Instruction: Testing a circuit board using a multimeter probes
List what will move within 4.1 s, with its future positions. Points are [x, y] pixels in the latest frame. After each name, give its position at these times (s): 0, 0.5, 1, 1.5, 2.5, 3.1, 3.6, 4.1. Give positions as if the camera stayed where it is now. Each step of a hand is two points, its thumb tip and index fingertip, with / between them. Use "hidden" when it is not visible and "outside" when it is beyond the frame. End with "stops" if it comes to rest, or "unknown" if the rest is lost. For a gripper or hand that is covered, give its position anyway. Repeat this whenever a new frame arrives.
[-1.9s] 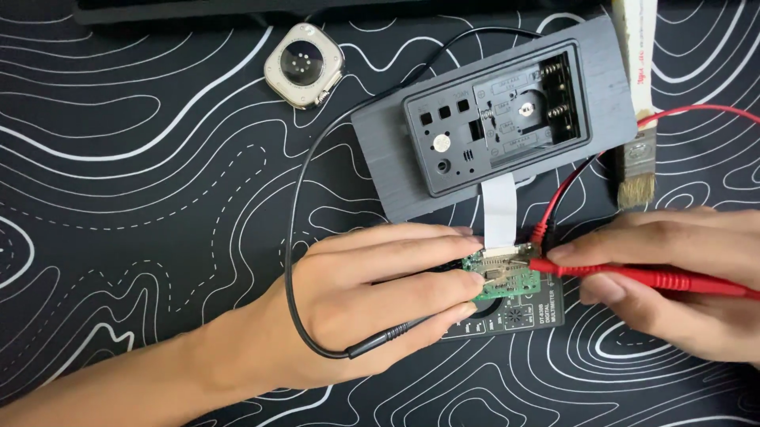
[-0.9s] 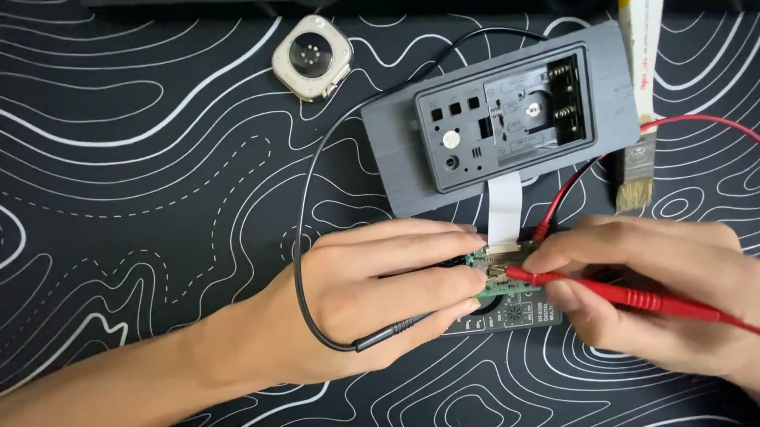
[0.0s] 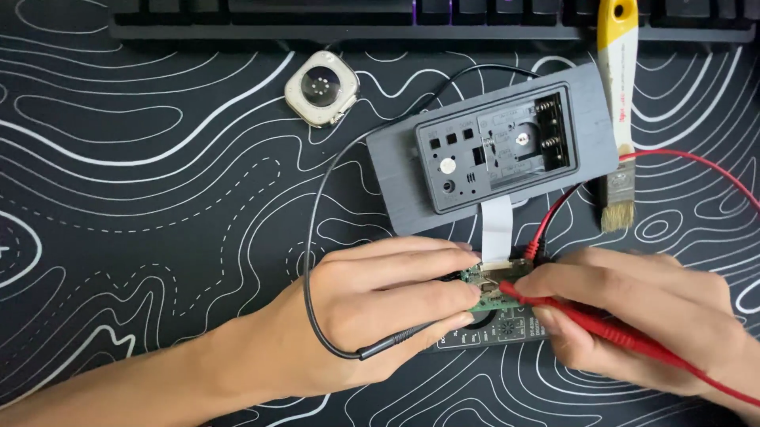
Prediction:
red multimeter probe: [582, 320] [584, 321] [595, 313] [601, 310] [617, 283] [630, 285] [628, 352] [591, 402]
black multimeter probe: [406, 334] [408, 337] [409, 340] [407, 340] [413, 329] [415, 330] [419, 336] [480, 334]
small green circuit board: [498, 286] [500, 285] [500, 285] [499, 284] [511, 297] [514, 300] [511, 302] hidden
left hand: [466, 319]/[470, 301] [468, 319]/[473, 300] [468, 317]/[471, 300] [468, 316]/[470, 301] [474, 324]/[486, 304] [471, 330]/[488, 304] [474, 335]/[470, 298] [492, 335]/[467, 309]
right hand: [540, 314]/[521, 286] [538, 319]/[521, 290] [545, 313]/[518, 287] [550, 310]/[522, 287] [567, 285]/[551, 265] [586, 279]/[556, 268] [555, 334]/[545, 317] [506, 402]/[523, 341]

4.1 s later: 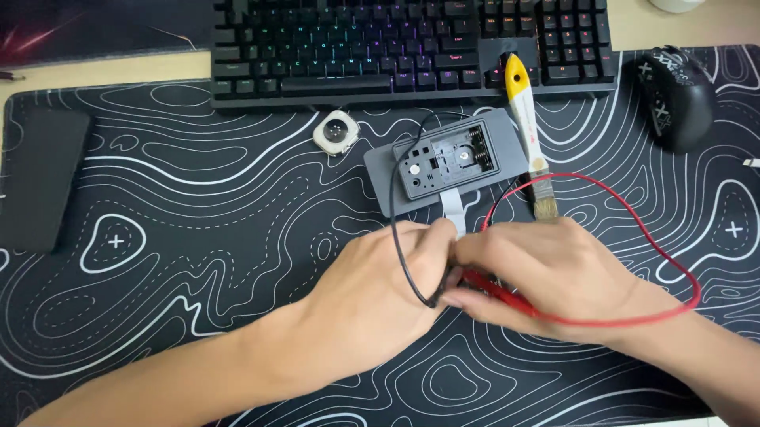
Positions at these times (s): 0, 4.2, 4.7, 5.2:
red multimeter probe: [499, 293] [543, 296] [544, 302] [539, 298]
black multimeter probe: [444, 282] [497, 271] stops
right hand: [450, 301]/[458, 261] [485, 269]/[506, 267] [481, 271]/[496, 264] [477, 268]/[491, 271]

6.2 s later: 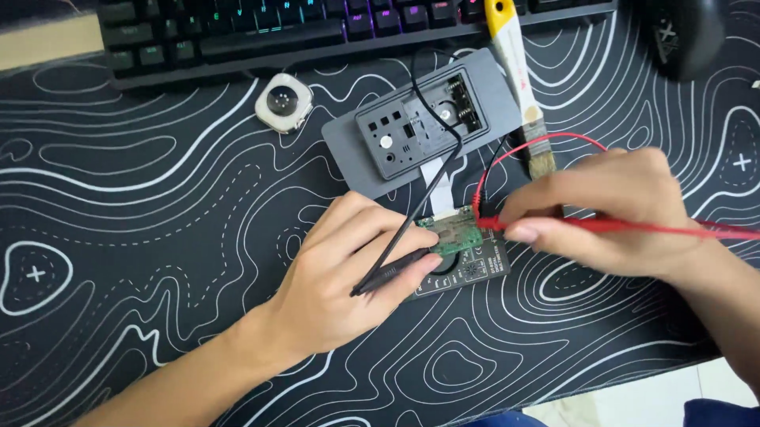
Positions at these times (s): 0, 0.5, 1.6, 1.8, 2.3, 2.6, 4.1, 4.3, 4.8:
red multimeter probe: [570, 224] [540, 227] [527, 226] [515, 234] [523, 119] [525, 126] [503, 233] stops
black multimeter probe: [395, 268] [387, 281] [393, 288] [384, 284] [381, 289] [376, 293] [346, 296] [352, 297] [353, 294]
small green circuit board: [451, 232] [451, 230] [452, 232] [445, 237] [446, 236] [443, 237] [440, 244] stops
left hand: [435, 256]/[429, 243] [433, 258]/[436, 243] [443, 262]/[439, 244] [436, 264]/[428, 245] [433, 268]/[422, 249] [427, 269]/[417, 251] [411, 284]/[400, 250] [412, 280]/[405, 252] [411, 270]/[410, 252]
right hand: [509, 234]/[506, 223] [491, 237]/[485, 220] [481, 235]/[471, 218] [475, 240]/[463, 227] [473, 166]/[494, 67] [453, 186]/[491, 73] [452, 267]/[459, 230] [453, 265]/[459, 228] [451, 266]/[453, 226]

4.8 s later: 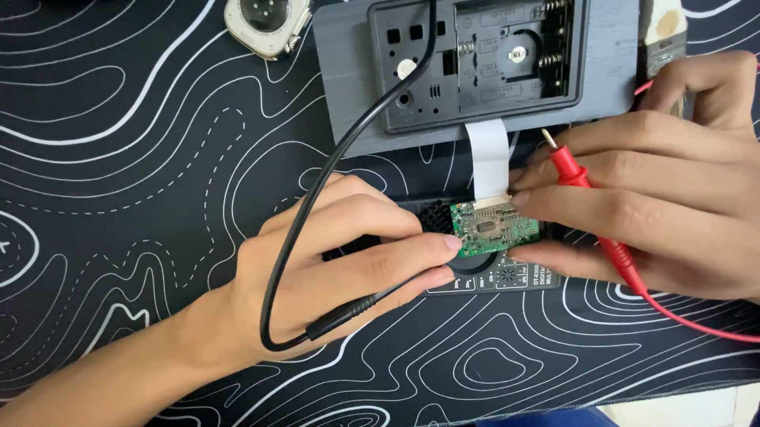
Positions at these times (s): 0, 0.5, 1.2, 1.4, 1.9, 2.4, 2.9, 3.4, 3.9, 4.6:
red multimeter probe: [598, 217] [647, 221] [619, 271] [628, 259] [619, 271] [615, 274] [630, 276] stops
small green circuit board: [494, 225] [495, 226] [496, 222] [494, 222] [497, 224] [500, 222] [507, 223] [504, 224] [508, 233] [510, 234]
right hand: [508, 255]/[518, 201] [560, 285]/[530, 187] [549, 263]/[534, 248] [554, 264]/[536, 247] [551, 277]/[539, 263] [540, 254]/[522, 248] [551, 263]/[545, 245] [552, 263]/[543, 249] [552, 271]/[545, 252] [550, 263]/[539, 240]

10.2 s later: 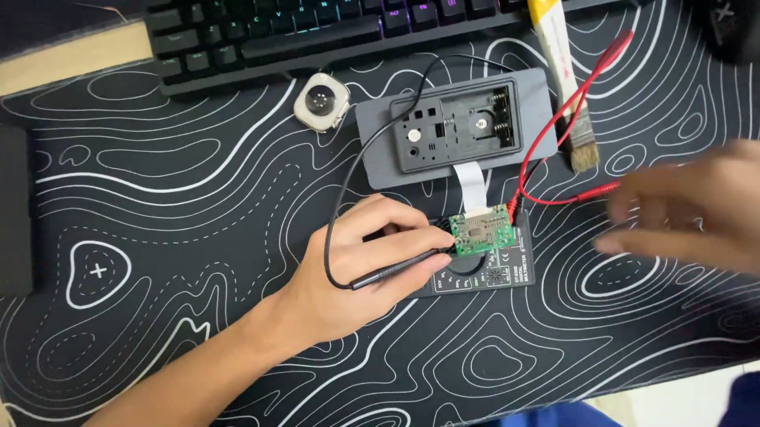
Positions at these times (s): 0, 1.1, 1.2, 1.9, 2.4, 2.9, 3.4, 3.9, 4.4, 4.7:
red multimeter probe: [603, 190] [565, 238] [566, 245] [540, 278] [549, 273] [555, 264] [562, 257] [561, 253] [554, 259] [550, 257]
black multimeter probe: [395, 268] [396, 281] [395, 280] [395, 279] [397, 280] [400, 280] [400, 282] [399, 298] stops
left hand: [442, 257]/[448, 242] [441, 261]/[448, 245] [440, 259]/[449, 247] [444, 258]/[452, 245] [446, 257]/[457, 245] [448, 261]/[459, 246] [448, 259]/[461, 244] [449, 268]/[456, 246] [456, 268]/[458, 245] [462, 277]/[457, 242]
right hand: [595, 251]/[617, 230] [585, 251]/[550, 228] [575, 262]/[548, 236] [516, 283]/[496, 264] [526, 279]/[504, 262] [525, 269]/[503, 246] [535, 262]/[515, 249] [537, 258]/[513, 245] [525, 260]/[510, 247] [522, 260]/[501, 241]

